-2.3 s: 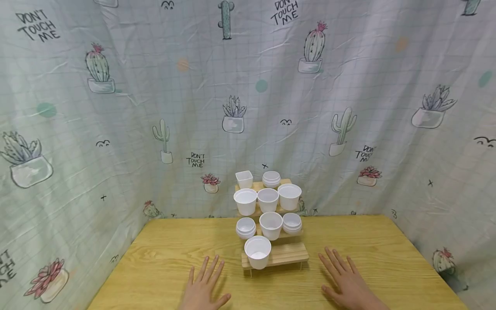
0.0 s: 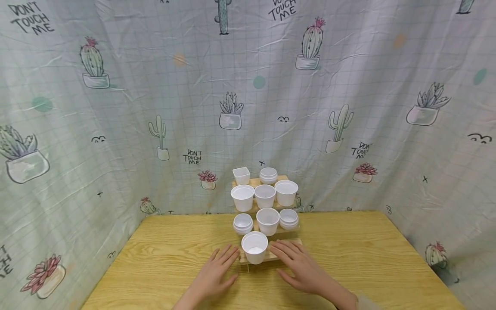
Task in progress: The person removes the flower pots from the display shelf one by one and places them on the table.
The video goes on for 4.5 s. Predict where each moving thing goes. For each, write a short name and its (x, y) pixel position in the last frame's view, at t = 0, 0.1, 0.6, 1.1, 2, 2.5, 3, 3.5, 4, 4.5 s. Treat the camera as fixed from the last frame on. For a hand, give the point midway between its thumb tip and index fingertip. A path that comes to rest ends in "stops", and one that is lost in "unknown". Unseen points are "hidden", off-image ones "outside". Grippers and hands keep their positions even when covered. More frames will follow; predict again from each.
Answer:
right hand: (271, 260) (268, 259) (256, 254) (248, 251) (243, 254) (243, 256) (244, 257) (246, 257) (246, 258) (252, 262)

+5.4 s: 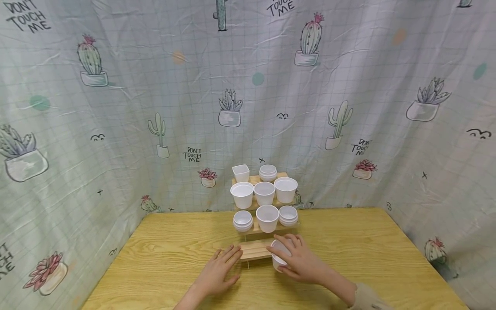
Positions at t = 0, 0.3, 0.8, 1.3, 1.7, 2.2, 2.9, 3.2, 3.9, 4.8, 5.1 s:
white tapered flower pot: (282, 255) (287, 256) (298, 254) (310, 253) (317, 250) (324, 244) (330, 233) (331, 229) (329, 219) stops
right hand: (270, 259) (275, 260) (287, 257) (299, 256) (306, 252) (313, 247) (321, 236) (321, 231) (320, 218) (317, 215) (316, 216)

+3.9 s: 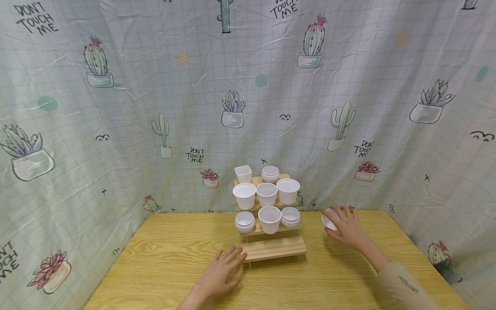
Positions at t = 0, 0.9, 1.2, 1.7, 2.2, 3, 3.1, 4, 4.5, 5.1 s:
right hand: (322, 220) (319, 217) (319, 218) (320, 220) (319, 220) (319, 220) (319, 220) (317, 224) (313, 224) (306, 224)

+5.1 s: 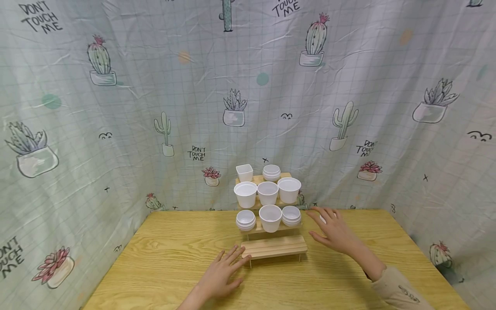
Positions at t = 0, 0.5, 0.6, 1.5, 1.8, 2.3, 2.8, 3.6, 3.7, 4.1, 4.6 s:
right hand: (307, 223) (296, 221) (295, 220) (282, 216) (281, 217) (281, 218) (281, 219) (282, 218) (282, 218) (283, 220) (288, 222)

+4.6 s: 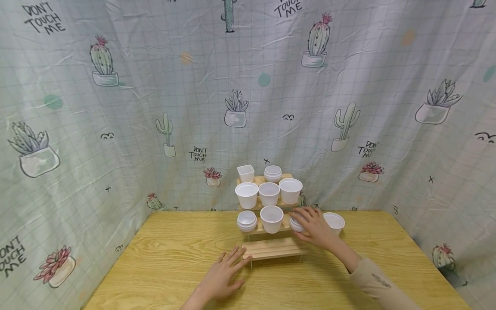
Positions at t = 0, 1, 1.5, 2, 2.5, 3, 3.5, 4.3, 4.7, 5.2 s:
small round white ribbed pot: (298, 222) (306, 228) (313, 230) (324, 232) (332, 230) (340, 227) (346, 224) (354, 222) stops
right hand: (290, 224) (299, 230) (304, 232) (316, 234) (326, 232) (329, 229) (336, 226) (347, 223) stops

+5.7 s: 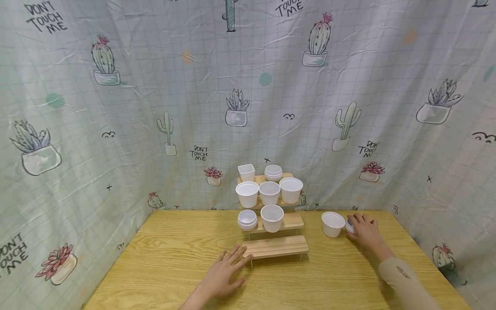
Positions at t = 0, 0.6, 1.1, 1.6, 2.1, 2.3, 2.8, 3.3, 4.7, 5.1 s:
right hand: (346, 226) (347, 226) (347, 227) (349, 228) (346, 225) (338, 225) (306, 223) (284, 222) (264, 219) (263, 220)

